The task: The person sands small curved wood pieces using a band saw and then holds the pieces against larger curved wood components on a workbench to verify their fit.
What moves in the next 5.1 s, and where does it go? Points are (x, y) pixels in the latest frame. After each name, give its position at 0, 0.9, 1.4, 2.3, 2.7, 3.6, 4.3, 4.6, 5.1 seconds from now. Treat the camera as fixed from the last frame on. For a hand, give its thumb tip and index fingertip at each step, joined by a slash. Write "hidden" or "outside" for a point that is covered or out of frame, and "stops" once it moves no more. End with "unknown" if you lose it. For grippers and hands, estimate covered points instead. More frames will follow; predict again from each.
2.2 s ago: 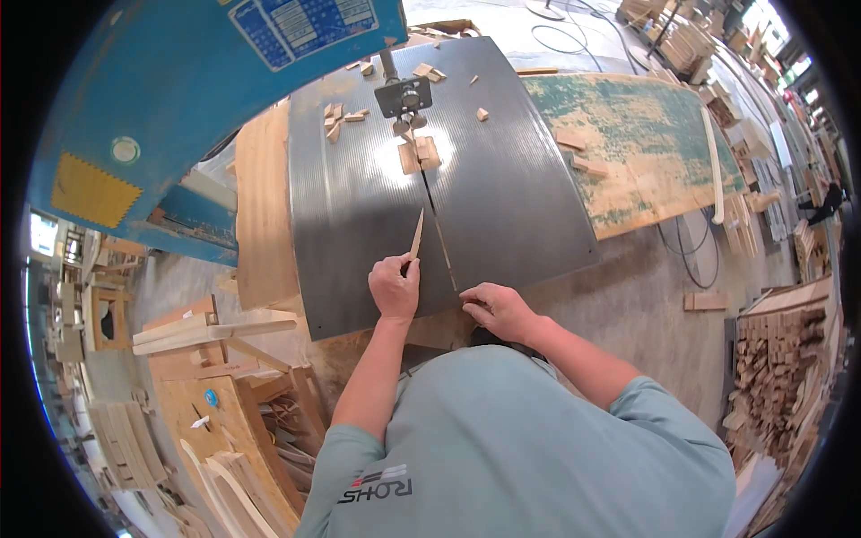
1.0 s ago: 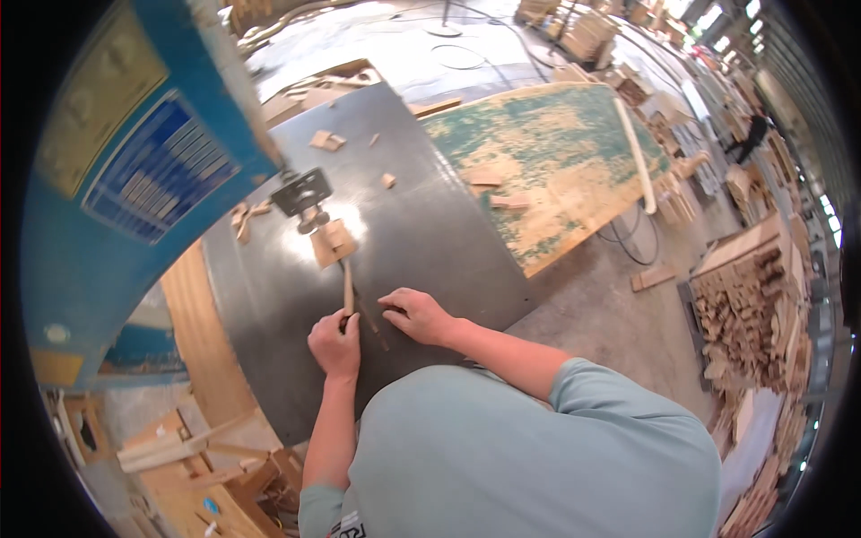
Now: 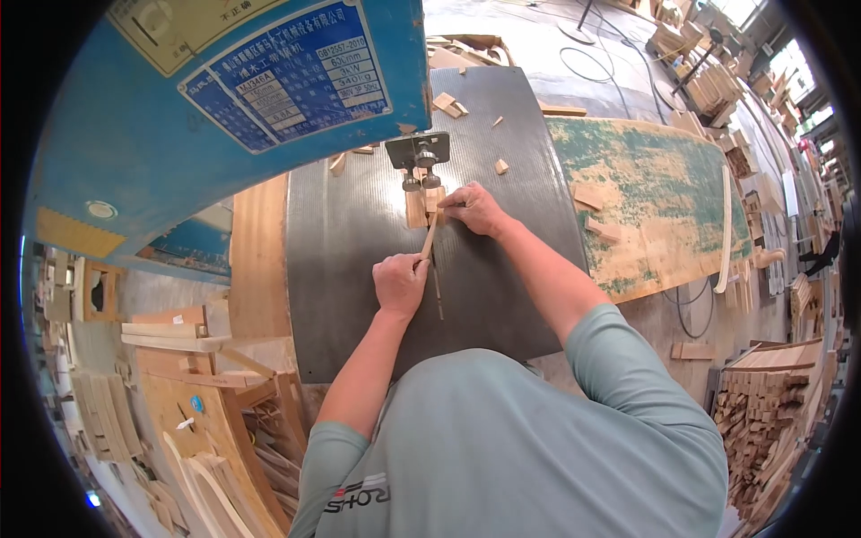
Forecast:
small thin wood wedge: (429, 238) (425, 228) (426, 228) (427, 225) (426, 221) (428, 213) stops
right hand: (446, 213)/(440, 208) (435, 202)/(433, 197) (436, 201)/(434, 197) (432, 199)/(433, 196) (433, 197)/(436, 193) (433, 182)/(432, 179) (432, 179)/(432, 173) stops

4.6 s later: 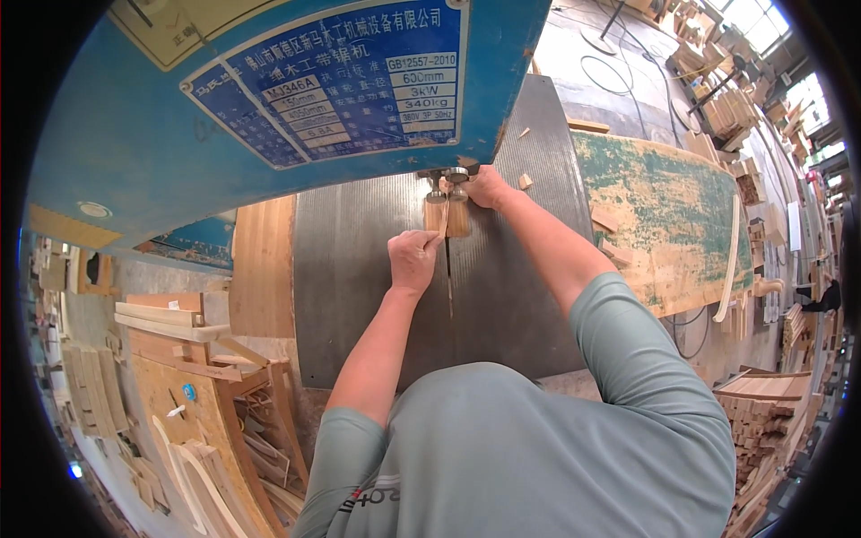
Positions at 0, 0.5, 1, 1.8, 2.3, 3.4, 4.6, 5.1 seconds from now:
small thin wood wedge: (444, 217) (444, 214) (444, 211) (436, 198) (422, 203) (433, 217) (444, 222) (444, 223)
left hand: (439, 239)/(435, 236) (440, 235)/(436, 233) (438, 231)/(436, 227) (427, 208)/(428, 204) (422, 206)/(417, 200) (431, 230)/(426, 222) (439, 243)/(437, 238) (439, 244)/(438, 239)
right hand: (452, 185)/(453, 179) (454, 185)/(454, 175) (455, 186)/(455, 174) (460, 176)/(462, 170) (464, 171)/(463, 164) (451, 190)/(443, 188) (451, 209)/(445, 194) (448, 209)/(443, 193)

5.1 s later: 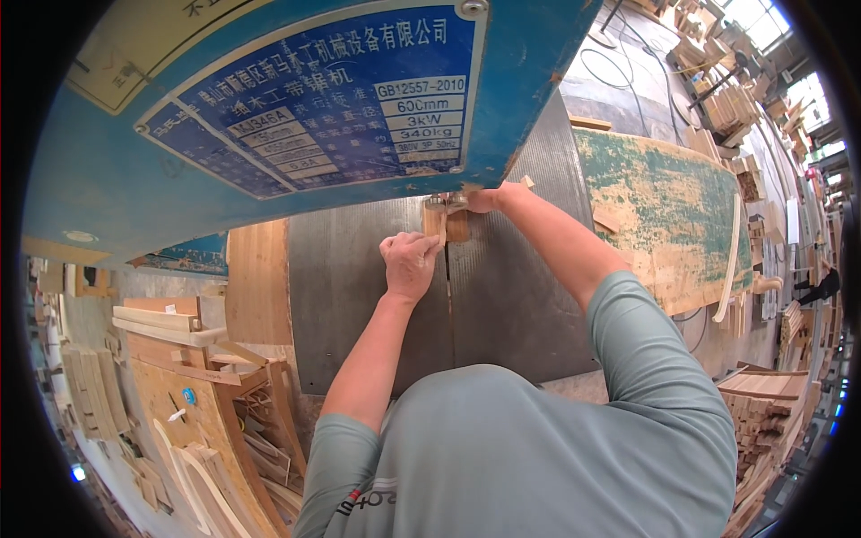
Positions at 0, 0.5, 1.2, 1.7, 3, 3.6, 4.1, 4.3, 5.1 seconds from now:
small thin wood wedge: (443, 226) (442, 225) (443, 220) (442, 216) (352, 442) outside outside outside outside
left hand: (438, 247)/(437, 242) (439, 244)/(436, 238) (438, 237)/(438, 233) (437, 232)/(435, 228) (344, 453)/(347, 440) outside outside outside outside
right hand: (446, 211)/(441, 194) (451, 205)/(445, 195) (458, 188)/(446, 192) (455, 190)/(444, 187) (391, 433)/(371, 419) outside/(341, 534) outside outside outside

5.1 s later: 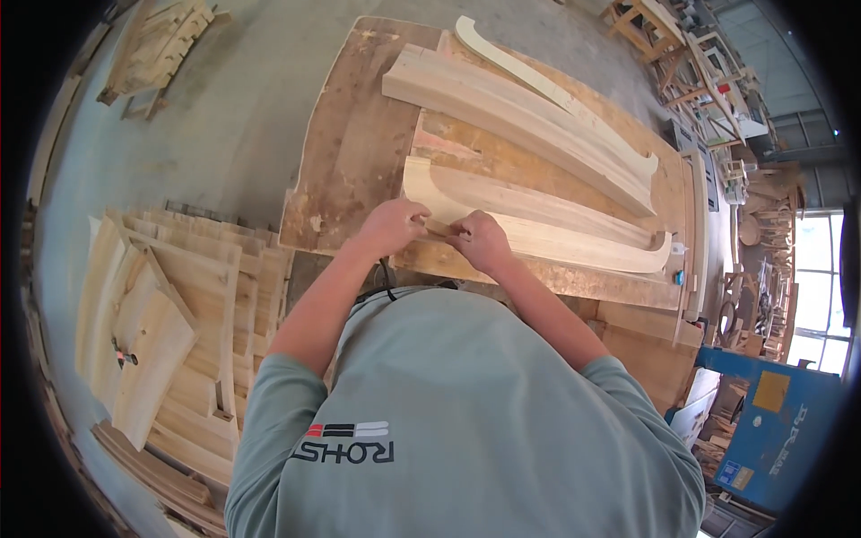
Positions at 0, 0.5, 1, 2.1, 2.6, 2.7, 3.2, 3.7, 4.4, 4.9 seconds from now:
small thin wood wedge: (439, 227) (405, 222) (415, 228) (467, 184) (468, 178) (469, 178) (469, 182) (451, 198) (440, 211) (430, 214)
long thick curved wood component: (552, 238) (554, 241) (558, 242) (573, 204) (577, 204) (577, 204) (574, 208) (556, 217) (534, 225) (533, 226)
left hand: (422, 232)/(424, 215) (396, 231)/(395, 221) (412, 230)/(408, 222) (460, 181)/(458, 179) (467, 176)/(461, 173) (465, 174)/(461, 172) (458, 169)/(464, 166) (440, 177)/(446, 179) (427, 195)/(428, 191) (408, 206)/(394, 194)
right hand: (449, 242)/(453, 235) (462, 249)/(462, 208) (467, 250)/(456, 200) (493, 200)/(490, 152) (494, 197)/(492, 146) (496, 197)/(492, 147) (491, 196)/(489, 147) (469, 211)/(467, 161) (460, 216)/(451, 227) (454, 214)/(450, 221)

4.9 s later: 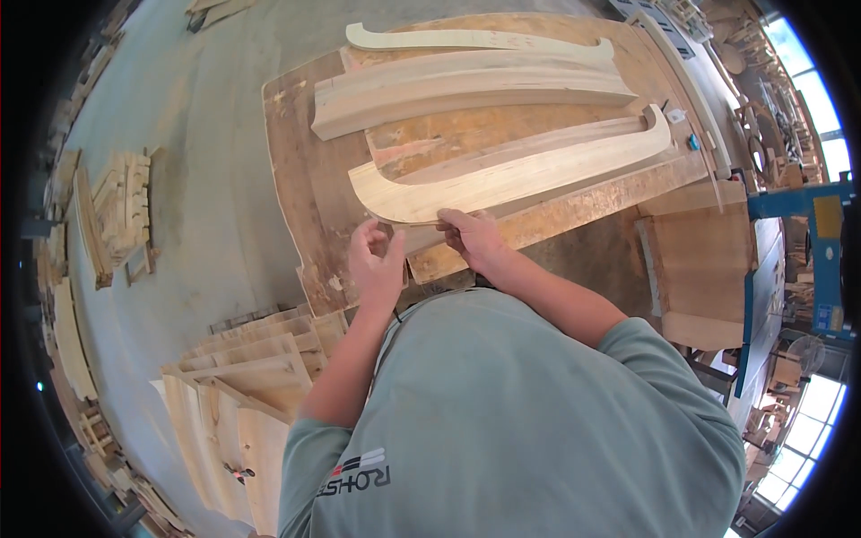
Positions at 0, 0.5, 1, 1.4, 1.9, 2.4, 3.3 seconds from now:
small thin wood wedge: (421, 223) (431, 216) (442, 209) hidden hidden hidden (616, 141)
long thick curved wood component: (525, 175) (536, 164) (537, 159) (549, 180) (608, 197) (640, 179) (595, 61)
left hand: (397, 230)/(380, 224) (422, 223)/(425, 208) (421, 218)/(424, 205) (453, 249)/(452, 206) (514, 299)/(517, 293) (577, 317)/(562, 304) (610, 130)/(605, 139)
right hand: (442, 211)/(442, 218) (439, 198)/(443, 208) (453, 191)/(453, 206) (470, 228)/(473, 235) (551, 298)/(542, 305) (588, 311)/(569, 310) (659, 181)/(647, 185)

